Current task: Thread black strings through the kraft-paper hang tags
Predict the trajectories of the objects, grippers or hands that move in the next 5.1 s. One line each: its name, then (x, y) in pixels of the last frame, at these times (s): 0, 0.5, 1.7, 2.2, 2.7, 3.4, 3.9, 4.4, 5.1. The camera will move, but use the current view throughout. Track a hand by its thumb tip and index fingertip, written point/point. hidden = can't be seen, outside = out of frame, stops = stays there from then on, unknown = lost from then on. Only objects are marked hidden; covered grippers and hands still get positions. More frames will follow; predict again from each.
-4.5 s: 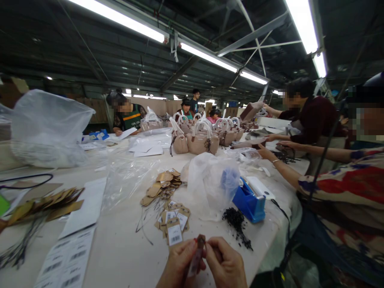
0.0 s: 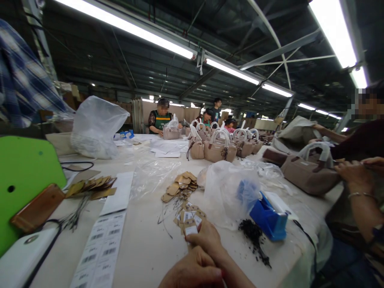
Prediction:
kraft hang tag with barcode label: (191, 234) (204, 233) (202, 245) (205, 246) (207, 247) (210, 249) (209, 249) (211, 247) (212, 249)
left hand: (221, 275)/outside (195, 223)/(193, 226) (204, 226)/(210, 238) unknown
right hand: (190, 238)/(194, 231) (206, 225)/(211, 234) unknown

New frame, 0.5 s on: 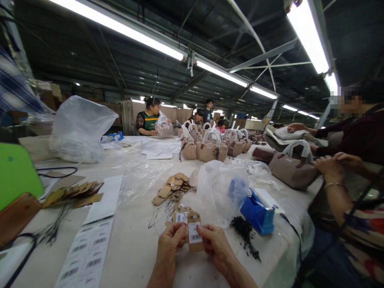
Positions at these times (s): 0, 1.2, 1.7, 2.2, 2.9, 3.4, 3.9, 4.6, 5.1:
kraft hang tag with barcode label: (195, 233) (193, 245) (196, 246) (198, 247) (200, 248) (200, 248) (202, 246) stops
left hand: (186, 224)/(185, 226) (195, 226)/(202, 237) unknown

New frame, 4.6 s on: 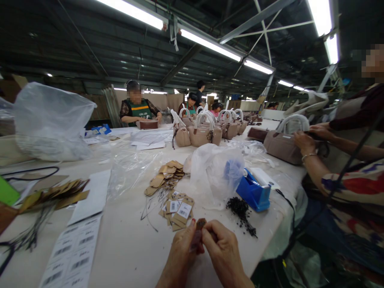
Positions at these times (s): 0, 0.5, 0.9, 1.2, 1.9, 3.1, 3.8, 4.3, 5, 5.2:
thin black string: (203, 226) (205, 227) (205, 226) (205, 225) (207, 223) (205, 226) (208, 225) (208, 227) (213, 231) (211, 231)
left hand: (195, 219)/(206, 234) (195, 218)/(207, 239) (196, 220)/(207, 238) (196, 220)/(207, 241) (197, 219)/(207, 246) (200, 221)/(206, 240) (199, 223)/(206, 245) (203, 227)/(209, 244) (207, 239)/(202, 219) (207, 238)/(207, 229)
right hand: (203, 230)/(202, 242) (207, 227)/(210, 239) (207, 225)/(210, 237) (208, 223)/(210, 235) (209, 222)/(210, 235) (206, 228)/(210, 240) (210, 223)/(212, 234) (211, 227)/(213, 235) (217, 233)/(222, 242) (216, 231)/(221, 241)

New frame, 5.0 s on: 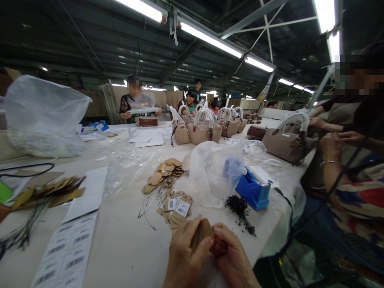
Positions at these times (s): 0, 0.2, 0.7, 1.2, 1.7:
kraft hang tag with barcode label: (202, 234) (201, 237) (197, 245) (199, 244) (200, 236)
thin black string: (212, 230) (210, 230) (206, 228) stops
left hand: (206, 238)/(201, 217) (205, 237)/(206, 228) (205, 233)/(206, 231) (205, 232)/(207, 238) (206, 231)/(207, 244)
right hand: (216, 232)/(221, 241) (215, 230)/(220, 240) (207, 232)/(204, 239) (205, 230)/(204, 239) (206, 229)/(208, 241)

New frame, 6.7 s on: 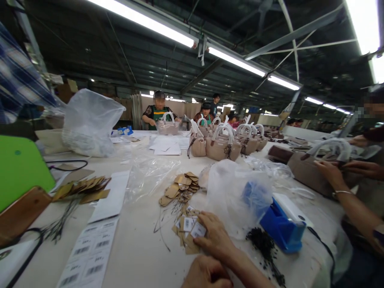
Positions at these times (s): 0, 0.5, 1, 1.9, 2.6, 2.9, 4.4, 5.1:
kraft hang tag with barcode label: (197, 232) (202, 237) (216, 254) (217, 279) (190, 266) outside (210, 269) (212, 270)
thin black string: hidden hidden hidden (273, 273) hidden hidden (222, 249) (223, 252)
left hand: (229, 285)/outside (221, 270)/(226, 278) (216, 260)/(213, 239) (228, 272)/(217, 250) (190, 255)/(211, 255) outside (211, 249)/(220, 250) (209, 246)/(219, 256)
right hand: (200, 238)/(196, 218) (211, 222)/(208, 215) (222, 246)/(216, 244) (267, 279)/(268, 287) unknown

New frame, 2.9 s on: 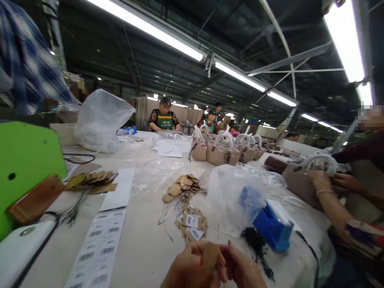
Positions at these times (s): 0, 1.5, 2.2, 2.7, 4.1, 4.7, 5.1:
kraft hang tag with barcode label: (208, 262) (209, 254) (211, 254) (214, 251) (211, 257) (210, 256) (214, 256)
left hand: (201, 264)/(224, 264) (213, 235)/(219, 239) (210, 234)/(218, 244) (212, 235)/(222, 255) (210, 235)/(219, 246) (209, 235)/(218, 246) (214, 238)/(224, 256)

